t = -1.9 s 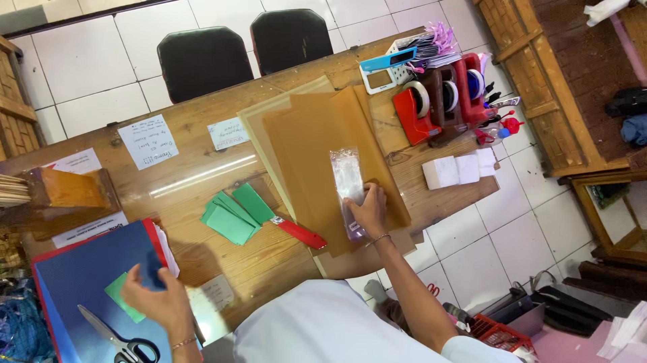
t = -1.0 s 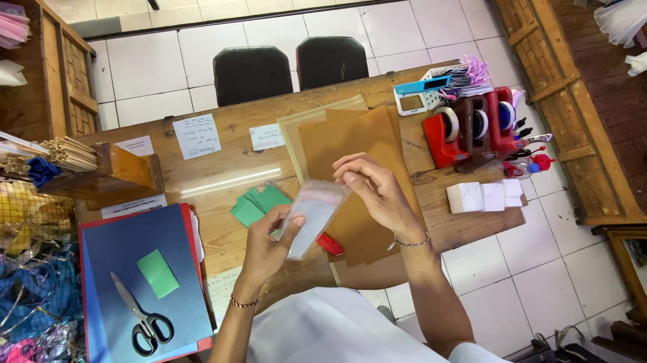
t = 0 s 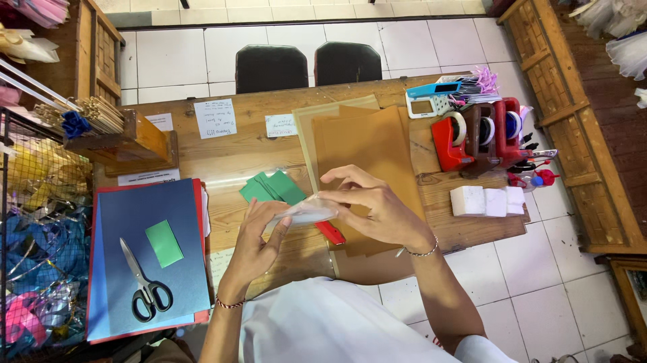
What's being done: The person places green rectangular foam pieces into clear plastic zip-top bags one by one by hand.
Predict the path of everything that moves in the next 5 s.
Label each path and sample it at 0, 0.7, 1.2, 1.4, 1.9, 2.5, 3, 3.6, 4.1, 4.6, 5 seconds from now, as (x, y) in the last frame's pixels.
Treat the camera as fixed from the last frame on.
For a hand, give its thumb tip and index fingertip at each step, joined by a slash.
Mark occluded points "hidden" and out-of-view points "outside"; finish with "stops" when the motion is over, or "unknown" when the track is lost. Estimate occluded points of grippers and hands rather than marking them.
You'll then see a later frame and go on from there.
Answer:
pack of clear plastic bags: (300, 213) (300, 209) (297, 196) (294, 194) (238, 201) (274, 205) (277, 201) (270, 204) (279, 200) (257, 200) (272, 204)
left hand: (287, 220)/(295, 213) (311, 238)/(286, 183) (299, 227)/(280, 182) (294, 226)/(278, 180) (257, 225)/(223, 188) (280, 232)/(265, 188) (280, 230)/(265, 185) (273, 234)/(257, 188) (280, 233)/(269, 186) (262, 232)/(244, 185) (271, 237)/(261, 189)
right hand: (333, 209)/(316, 197) (333, 183)/(326, 183) (346, 159)/(341, 163) (331, 173)/(333, 150) (383, 139)/(396, 116) (309, 181)/(310, 172) (316, 166)/(310, 165) (361, 184)/(366, 175) (327, 173)/(326, 169) (365, 166)/(364, 163) (346, 179)/(352, 168)

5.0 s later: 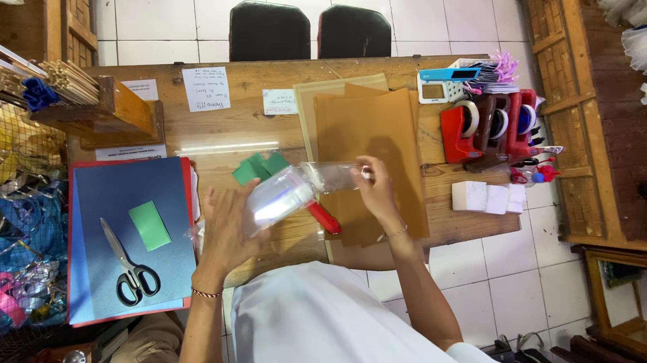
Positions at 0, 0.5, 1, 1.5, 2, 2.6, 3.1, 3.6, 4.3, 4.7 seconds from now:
pack of clear plastic bags: (271, 202) (263, 205) (222, 197) (272, 210) (282, 201) (192, 200) (173, 222) stops
clear plastic bag: hidden hidden hidden hidden hidden (330, 176) (277, 176) (243, 177) (204, 185) (204, 188)
green foam rectangle: hidden hidden hidden hidden hidden hidden hidden hidden (298, 178) (276, 203)
left hand: (268, 233)/(259, 182) (260, 235)/(252, 187) (231, 222)/(202, 182) (265, 238)/(260, 187) (269, 232)/(265, 182) (201, 222)/(169, 190) (323, 207)/(300, 168) (262, 191)/(254, 172) (218, 188)/(207, 170) (229, 194)/(220, 175)
right hand: (350, 171)/(357, 159) (369, 165)/(368, 164) (363, 175)/(365, 172) (312, 192)/(311, 187) (324, 184)/(322, 181) (364, 173)/(363, 168) (322, 184)/(329, 166) (272, 190)/(281, 167) (304, 178)/(301, 172) (282, 201)/(281, 185)

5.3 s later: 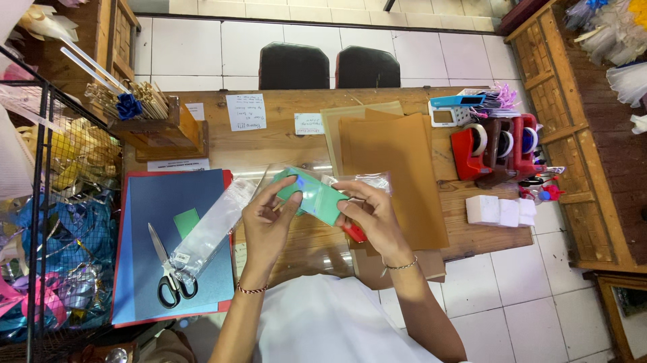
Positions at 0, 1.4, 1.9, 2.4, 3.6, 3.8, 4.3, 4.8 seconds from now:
clear plastic bag: (288, 190) (312, 188) (313, 187) (321, 184) (249, 201) (251, 196) (256, 192) (257, 180)
clear plastic bag: (369, 184) (369, 184) (369, 184) (369, 184) (355, 188) (353, 184) (360, 181) (350, 182)
green foam rectangle: (312, 196) (315, 195) (309, 187) (311, 182) (235, 201) (241, 196) (244, 191) (245, 191)
left hand: (300, 196)/(294, 176) (319, 206)/(305, 173) (301, 202)/(245, 173) (306, 190)/(272, 161) (229, 203)/(208, 195) (236, 201)/(221, 191) (269, 203)/(251, 184) (345, 199)/(345, 179)
right hand: (340, 205)/(334, 187) (332, 202)/(330, 196) (333, 205)/(339, 212) (334, 199)/(335, 198) (374, 189)/(391, 188) (381, 187)/(385, 190) (395, 194)/(400, 191) (358, 195)/(353, 196)

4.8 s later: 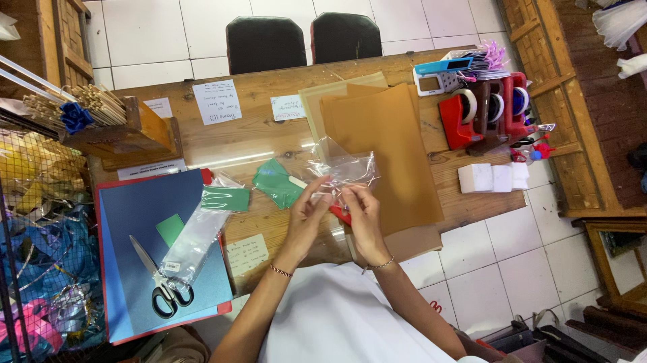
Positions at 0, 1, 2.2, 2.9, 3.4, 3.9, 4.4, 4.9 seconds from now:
clear plastic bag: (336, 173) (241, 180) (285, 184) (293, 190) (305, 192) (310, 191) (311, 191) (254, 176)
green foam rectangle: hidden hidden (321, 209) (314, 202) (309, 200) (302, 189) (295, 186) (237, 170)
left hand: (331, 195)/(329, 172) (266, 183)/(255, 167) (298, 191)/(289, 176) (294, 191)/(282, 168) (310, 201)/(302, 178) (304, 196)/(311, 183) (308, 203)/(313, 189) (242, 183)/(231, 171)
right hand: (346, 186)/(340, 188) (298, 200)/(302, 181) (326, 209)/(325, 206) (324, 201)/(322, 192) (321, 201)/(326, 203) (324, 201)/(326, 196) (322, 200)/(323, 196) (355, 174)/(356, 169)

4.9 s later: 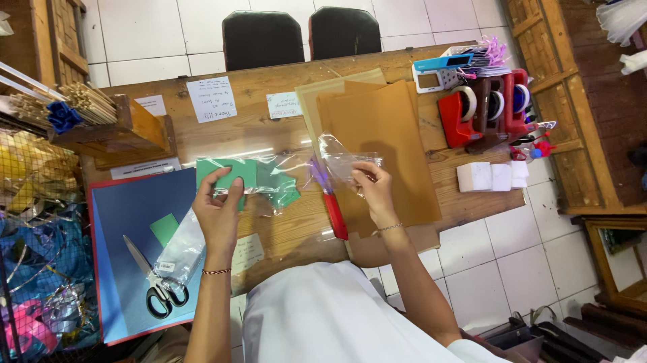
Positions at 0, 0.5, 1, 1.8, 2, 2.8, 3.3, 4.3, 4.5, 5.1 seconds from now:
clear plastic bag: (248, 176) (237, 171) (212, 192) stops
clear plastic bag: (347, 161) (348, 161) (281, 176) (239, 169) (249, 169) (269, 177) (286, 173) (296, 185) (302, 188) (306, 190)
green foam rectangle: (226, 173) (223, 174) (202, 193) stops
green foam rectangle: hidden hidden hidden (297, 181) (324, 164) (310, 188) (299, 173) (296, 181) (295, 181) (287, 180)
left hand: (236, 182)/(225, 170) (235, 187)/(222, 172) (299, 198)/(270, 170) (259, 170)/(253, 156) (261, 167)/(252, 153) (290, 176)/(282, 159) (315, 186)/(307, 165) (296, 178)/(212, 153) (277, 178)/(196, 163) (280, 181)/(215, 153)
right hand: (353, 172)/(353, 167) (353, 178)/(367, 179) (310, 190)/(313, 185) (308, 185)/(313, 177) (341, 175)/(347, 167) (331, 193)/(334, 183) (319, 180)/(318, 167) (322, 190)/(322, 189) (318, 192)/(321, 190) (321, 184)/(320, 184)

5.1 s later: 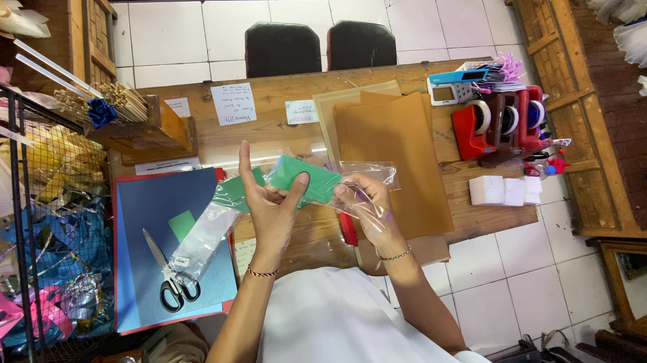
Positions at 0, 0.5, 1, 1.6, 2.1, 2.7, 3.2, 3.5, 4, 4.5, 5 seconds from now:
clear plastic bag: (326, 189) (275, 181) (248, 192) (248, 189) (214, 187) stops
clear plastic bag: (369, 174) (369, 174) (361, 173) (360, 170) (345, 156) (229, 182) (237, 183) (228, 176) (252, 172) (291, 179) (298, 181)
green foam rectangle: (306, 179) (254, 174) (229, 185) (234, 184) (225, 185) stops
green foam rectangle: hidden hidden hidden hidden hidden hidden (308, 184) (347, 160) (321, 179) (322, 183) (323, 185)
left hand: (298, 181)/(238, 151) (262, 176)/(211, 153) (229, 190)/(197, 175) (232, 193)/(218, 189) (330, 207)/(326, 173) (263, 188)/(258, 176) (258, 180)/(250, 170) (267, 177)/(257, 167) (292, 178)/(285, 167) (323, 199)/(323, 185) (326, 204)/(323, 183)
right hand: (337, 186)/(336, 187) (340, 180)/(336, 171) (374, 186)/(389, 184) (384, 181)/(391, 180) (339, 175)/(370, 152) (303, 188)/(308, 172) (316, 182)/(317, 167) (359, 175)/(377, 165) (333, 192)/(350, 178) (330, 192)/(335, 189) (327, 189)/(327, 184)

